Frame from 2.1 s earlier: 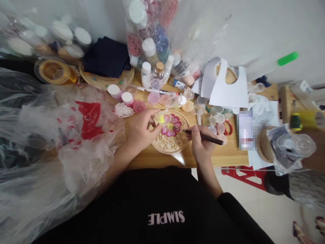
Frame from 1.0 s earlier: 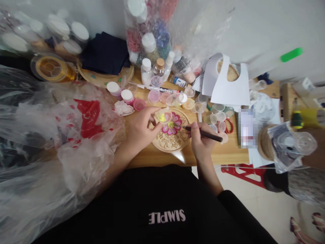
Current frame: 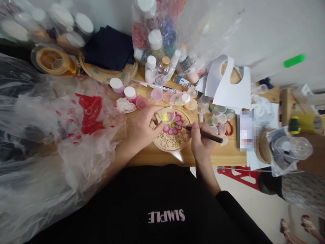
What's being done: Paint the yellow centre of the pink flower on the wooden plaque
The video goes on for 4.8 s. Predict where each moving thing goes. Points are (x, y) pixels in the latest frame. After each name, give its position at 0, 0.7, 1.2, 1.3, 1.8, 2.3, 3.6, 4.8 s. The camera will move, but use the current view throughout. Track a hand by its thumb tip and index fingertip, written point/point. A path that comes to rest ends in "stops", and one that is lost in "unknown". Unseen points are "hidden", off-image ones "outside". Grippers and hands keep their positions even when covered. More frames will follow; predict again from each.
dark-handled fine paint tool: (202, 134) (200, 133) (203, 133) (204, 134) (201, 135) (203, 138) (193, 147) (190, 147)
right hand: (194, 124)/(187, 129) (192, 123)/(186, 130) (196, 123)/(188, 127) (195, 124)/(188, 127) (194, 126)/(186, 130) (195, 128)/(188, 131) (187, 142)/(184, 139) (185, 143)/(182, 140)

